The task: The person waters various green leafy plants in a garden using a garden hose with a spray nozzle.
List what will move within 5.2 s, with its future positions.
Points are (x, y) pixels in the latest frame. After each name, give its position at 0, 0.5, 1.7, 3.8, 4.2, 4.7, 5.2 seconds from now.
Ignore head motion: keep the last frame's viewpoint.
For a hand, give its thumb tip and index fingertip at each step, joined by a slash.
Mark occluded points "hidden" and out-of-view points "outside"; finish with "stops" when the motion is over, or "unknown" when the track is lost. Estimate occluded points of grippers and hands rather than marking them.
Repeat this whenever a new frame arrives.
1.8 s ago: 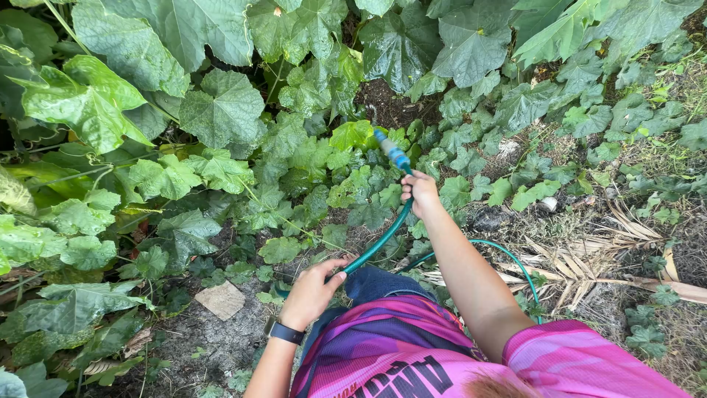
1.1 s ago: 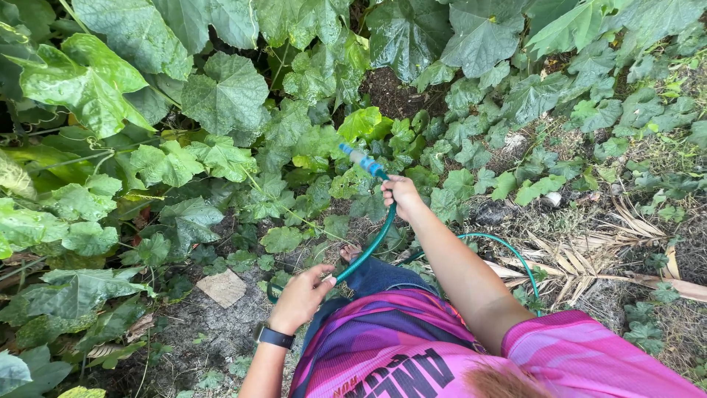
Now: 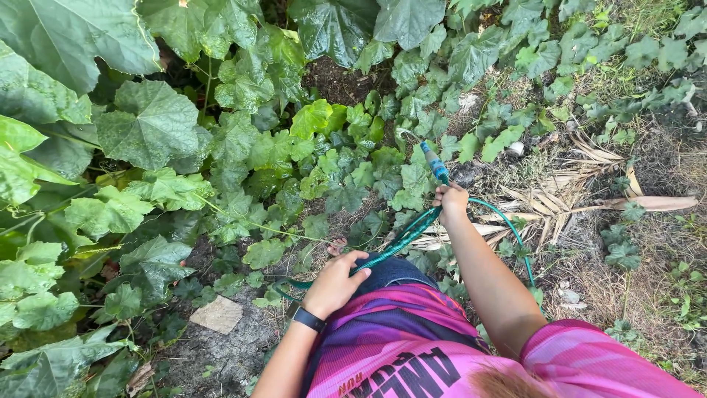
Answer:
green garden hose with blue spray nozzle: (424, 224) (440, 237) (496, 230) outside outside (198, 41) (71, 155)
left hand: (368, 272)/(366, 255) (383, 274)/(381, 257) (388, 271)/(380, 276) (353, 196)/(349, 195) (333, 199)/(334, 196) (302, 256)/(304, 248) (259, 320)/(260, 311)
right hand: (442, 189)/(445, 181) (459, 206)/(458, 205) (536, 186)/(538, 185) outside unknown

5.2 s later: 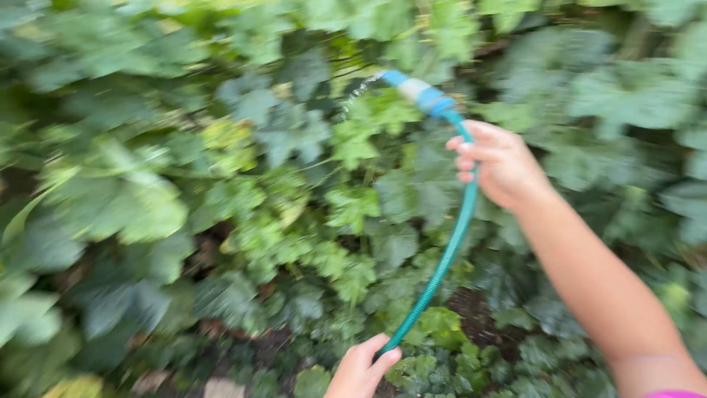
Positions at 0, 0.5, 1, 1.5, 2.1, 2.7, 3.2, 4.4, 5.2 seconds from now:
green garden hose with blue spray nozzle: (463, 221) (302, 222) (303, 244) outside outside outside outside outside outside
left hand: (395, 354)/(390, 356) (310, 379)/(305, 368) outside outside outside outside outside outside outside
right hand: (463, 147)/(454, 128) (250, 135)/(231, 119) (260, 163)/(247, 142) (324, 304)/(324, 289) outside outside outside outside (236, 394)/(238, 397)

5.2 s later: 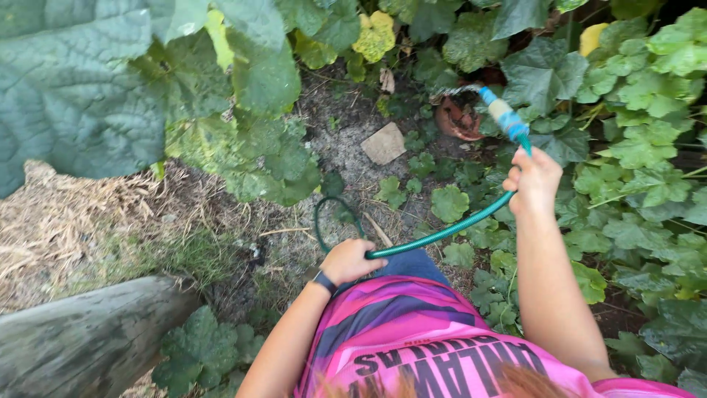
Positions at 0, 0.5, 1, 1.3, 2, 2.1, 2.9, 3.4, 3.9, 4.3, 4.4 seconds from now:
green garden hose with blue spray nozzle: (477, 217) (487, 202) (458, 214) (452, 184) (532, 157) (538, 156) (605, 237) (650, 241) outside outside outside
left hand: (385, 264)/(373, 261) (370, 264)/(351, 267) (352, 261)/(334, 265) (353, 248)/(337, 255) (421, 217)/(401, 223) (425, 216)/(407, 224) (469, 240)/(447, 239) (512, 251)/(493, 249) (589, 256)/(560, 249) (606, 241)/(581, 247) (603, 238)/(577, 245)
right hand: (518, 150)/(518, 153) (568, 148)/(568, 142) (516, 170)/(515, 166) (508, 133)/(510, 123) (627, 100)/(627, 93) (632, 99)/(632, 92) (686, 216)/(688, 212) outside outside outside outside

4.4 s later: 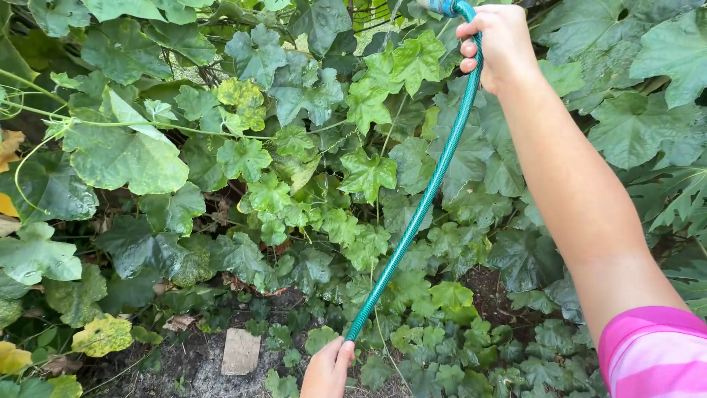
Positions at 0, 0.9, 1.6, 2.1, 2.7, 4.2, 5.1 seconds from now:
green garden hose with blue spray nozzle: (451, 146) (536, 159) (549, 161) (537, 151) (562, 141) (545, 144) (554, 162)
left hand: (348, 341)/(347, 358) (373, 331)/(367, 348) (405, 307)/(394, 326) (501, 210)/(483, 229) (527, 203)/(506, 224) (504, 215)/(487, 230) (509, 227)/(487, 240)
right hand: (468, 28)/(469, 25) (587, 50)/(580, 43) (602, 54)/(600, 50) (576, 51)/(574, 51) (613, 34)/(608, 38) (585, 42)/(577, 37) (596, 58)/(591, 58)

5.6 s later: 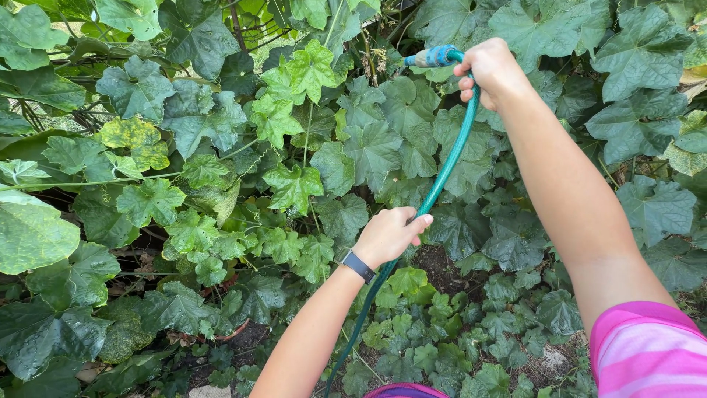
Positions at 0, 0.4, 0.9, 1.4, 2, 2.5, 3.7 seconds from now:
green garden hose with blue spray nozzle: (456, 151) (471, 172) (483, 180) (457, 189) (434, 175) (410, 180) (304, 174)
left hand: (429, 217)/(416, 232) (437, 239)/(420, 254) (439, 250)/(423, 262) (423, 259)/(408, 269) (409, 247)/(396, 257) (397, 251)/(384, 261) (319, 240)/(316, 252)
right hand: (465, 62)/(465, 67) (475, 92)/(474, 96) (493, 109)/(492, 112) (453, 113)/(448, 110) (421, 88)/(409, 78) (388, 95)/(373, 85) (247, 87)/(228, 73)

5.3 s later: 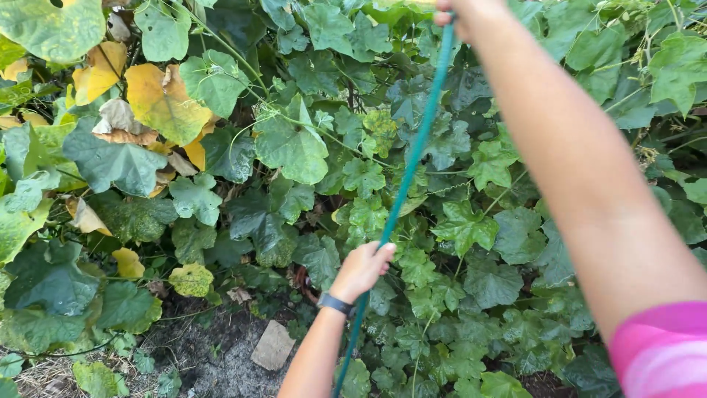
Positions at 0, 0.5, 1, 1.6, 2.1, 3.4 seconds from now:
green garden hose with blue spray nozzle: (426, 122) (528, 126) (422, 115) (552, 132) outside outside
left hand: (393, 245)/(390, 259) (453, 263)/(447, 280) (384, 255)/(382, 268) (558, 176)/(545, 171) outside outside
right hand: outside outside/(558, 10) outside (543, 68)/(538, 64) outside outside

